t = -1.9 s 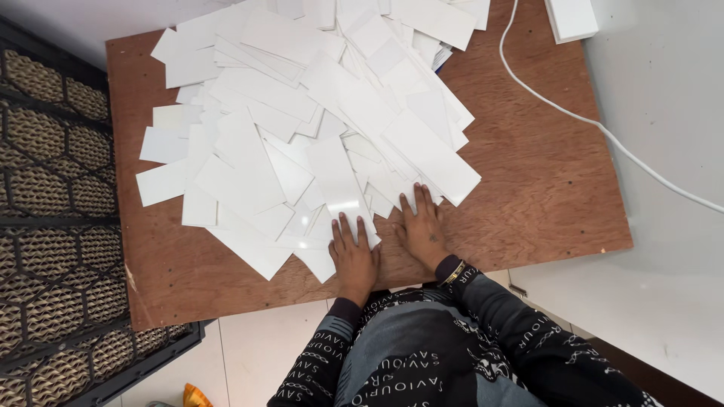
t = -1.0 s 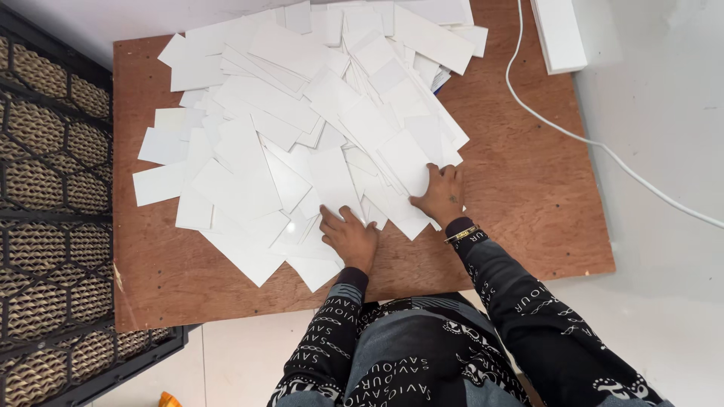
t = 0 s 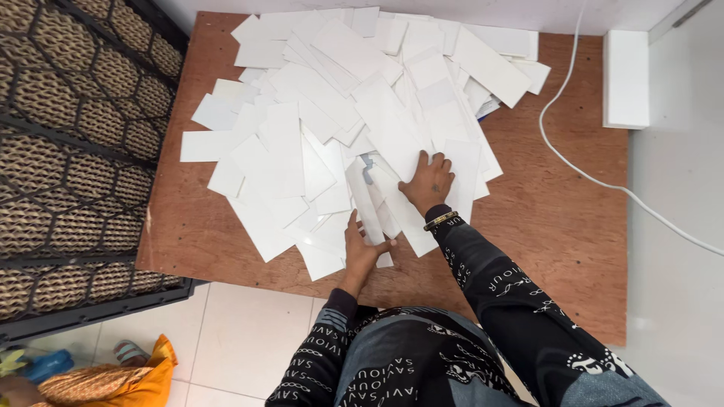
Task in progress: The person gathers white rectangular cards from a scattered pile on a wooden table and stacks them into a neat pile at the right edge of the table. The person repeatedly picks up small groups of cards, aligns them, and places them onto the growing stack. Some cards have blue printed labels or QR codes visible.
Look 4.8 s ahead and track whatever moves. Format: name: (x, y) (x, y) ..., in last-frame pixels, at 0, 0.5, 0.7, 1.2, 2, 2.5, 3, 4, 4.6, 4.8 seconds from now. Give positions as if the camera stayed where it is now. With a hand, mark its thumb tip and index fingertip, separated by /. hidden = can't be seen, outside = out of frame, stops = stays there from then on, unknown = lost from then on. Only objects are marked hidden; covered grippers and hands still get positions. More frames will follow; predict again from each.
bunch of white cards: (396, 187) (402, 178) (400, 196) (406, 216) (389, 224) (389, 225) (444, 220) (505, 256) (511, 254) (499, 250)
left hand: (397, 245)/(354, 211) (393, 239)/(358, 205) (392, 235)/(372, 197) (406, 228)/(403, 201) (389, 236)/(382, 224) (388, 239)/(382, 225) (428, 224)/(420, 216) (519, 265)/(514, 237) (525, 267)/(519, 219) (506, 261)/(509, 226)
right hand: (401, 188)/(426, 155) (399, 194)/(430, 167) (409, 197)/(415, 181) (404, 220)/(406, 211) (437, 232)/(474, 223) (427, 238)/(451, 223) (430, 236)/(464, 216) (488, 254)/(502, 245) (500, 255)/(513, 240) (487, 251)/(496, 240)

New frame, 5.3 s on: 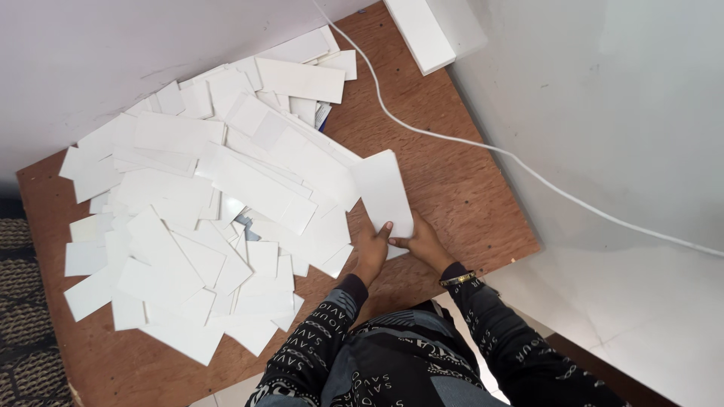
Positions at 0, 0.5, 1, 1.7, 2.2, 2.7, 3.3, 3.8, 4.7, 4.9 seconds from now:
bunch of white cards: (384, 198) (400, 133) (431, 31) (418, 18) stops
bunch of white cards: hidden hidden hidden hidden (299, 149) (285, 147) (332, 176) (301, 160) (355, 212) (354, 213)
left hand: (390, 222)/(382, 213) (405, 141)/(400, 140) (430, 69)/(419, 58) (419, 82)/(414, 61) (337, 224)/(334, 205) (315, 262)/(297, 241) (314, 256)/(294, 236) (306, 255)/(285, 238) (299, 190)/(244, 217) (295, 198)/(242, 219)
right hand: (390, 240)/(398, 212) (431, 172)/(426, 171) (451, 78)/(451, 79) (438, 76)/(445, 66) (328, 190)/(342, 159) (311, 190)/(314, 148) (342, 209)/(359, 167) (307, 199)/(330, 153) (360, 245)/(375, 207) (360, 245)/(377, 207)

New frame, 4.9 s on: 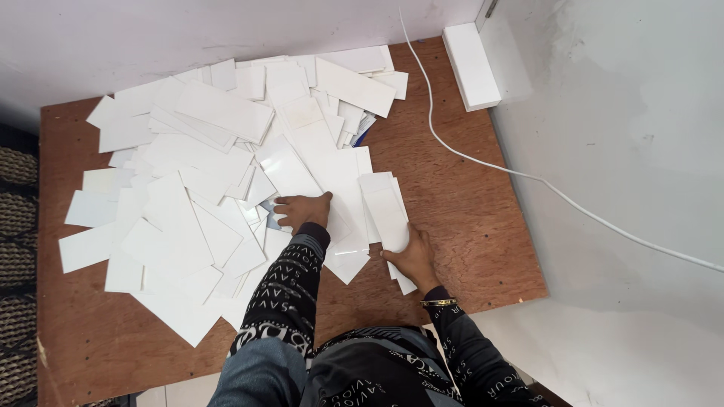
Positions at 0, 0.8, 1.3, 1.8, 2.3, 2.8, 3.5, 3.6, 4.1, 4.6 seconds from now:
bunch of white cards: (388, 224) (373, 238) (413, 247) (408, 267) (407, 268) (400, 244) (433, 173) (446, 154) (484, 74) (484, 57)
left hand: (332, 197)/(275, 206) (383, 264)/(371, 217) (413, 289)/(403, 218) (418, 309)/(405, 225) (420, 312)/(421, 250) (415, 252)/(402, 207) (431, 152)/(397, 127) (427, 144)/(406, 131) (467, 118)/(457, 105) (481, 105)/(477, 94)
right hand: (383, 256)/(405, 224) (382, 280)/(379, 235) (404, 289)/(407, 224) (396, 308)/(402, 240) (392, 295)/(396, 242) (399, 295)/(401, 250) (469, 213)/(463, 212) (476, 191)/(472, 189) (490, 116)/(483, 119) (492, 95)/(485, 104)

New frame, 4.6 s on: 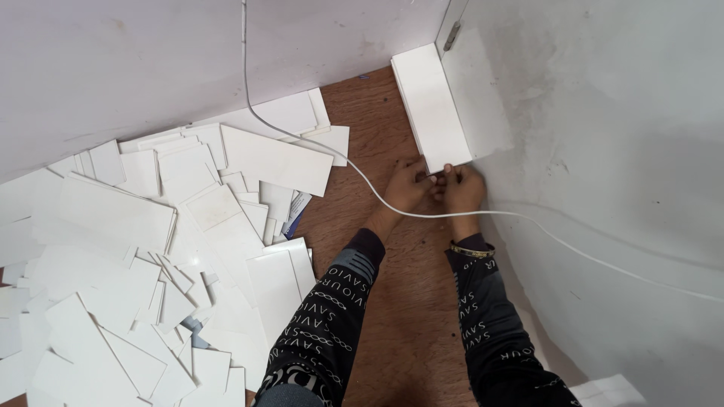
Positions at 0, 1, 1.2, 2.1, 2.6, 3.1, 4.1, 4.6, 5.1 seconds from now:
bunch of white cards: hidden (294, 306) (289, 309) (314, 375) outside outside outside outside outside
left hand: (435, 177)/(431, 157) (355, 301)/(350, 281) (301, 373)/(279, 349) outside/(275, 401) outside/(287, 384) outside/(310, 390) (319, 352)/(285, 338) (324, 357)/(277, 315) outside/(353, 395)
right hand: (447, 163)/(441, 173) (353, 255)/(365, 243) (289, 299)/(329, 263) (320, 353)/(342, 317) (290, 384)/(307, 353) (326, 394)/(336, 364) outside/(454, 402) outside/(429, 376) (353, 401)/(356, 371)

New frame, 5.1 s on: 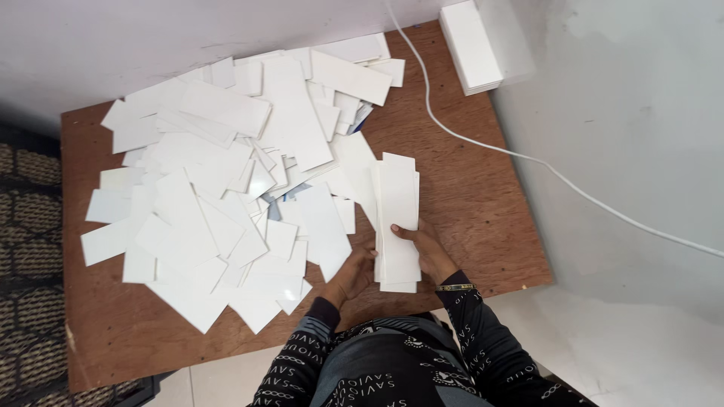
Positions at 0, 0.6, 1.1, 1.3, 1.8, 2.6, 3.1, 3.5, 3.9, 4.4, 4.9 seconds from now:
bunch of white cards: (397, 222) (389, 216) (387, 233) (386, 243) (377, 248) (384, 251) (383, 214) (401, 185) (447, 122) (477, 48) (481, 36)
left hand: (376, 251)/(388, 238) (374, 258)/(372, 231) (373, 253)/(370, 235) (368, 254)/(368, 237) (365, 255)/(356, 223) (367, 255)/(372, 228) (369, 226)/(360, 206) (397, 182)/(394, 180) (445, 107)/(444, 103) (476, 81)/(475, 61) (485, 70)/(473, 52)
right hand: (390, 228)/(392, 219) (375, 237)/(397, 206) (375, 247)/(386, 225) (373, 251)/(382, 232) (366, 253)/(378, 229) (364, 257)/(370, 245) (380, 225)/(389, 211) (438, 206)/(429, 205) (481, 145)/(475, 146) (498, 77)/(492, 78) (496, 58)/(492, 61)

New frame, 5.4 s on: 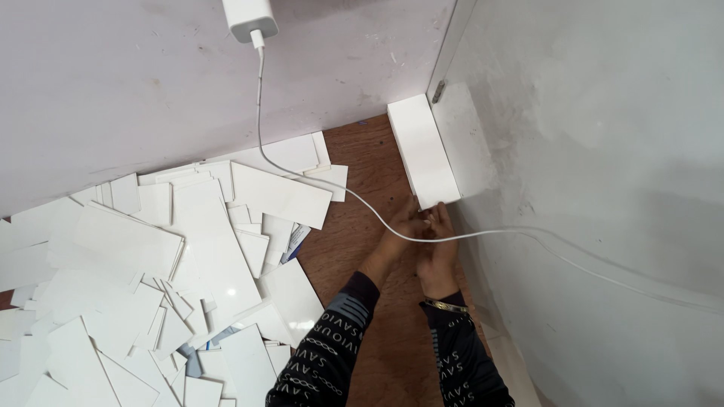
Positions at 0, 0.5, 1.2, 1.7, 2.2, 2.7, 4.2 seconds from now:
left hand: (426, 222)/(418, 195) (383, 316)/(372, 279) outside outside outside outside outside
right hand: (431, 221)/(439, 205) (394, 270)/(397, 251) (258, 405)/(266, 387) outside outside outside outside

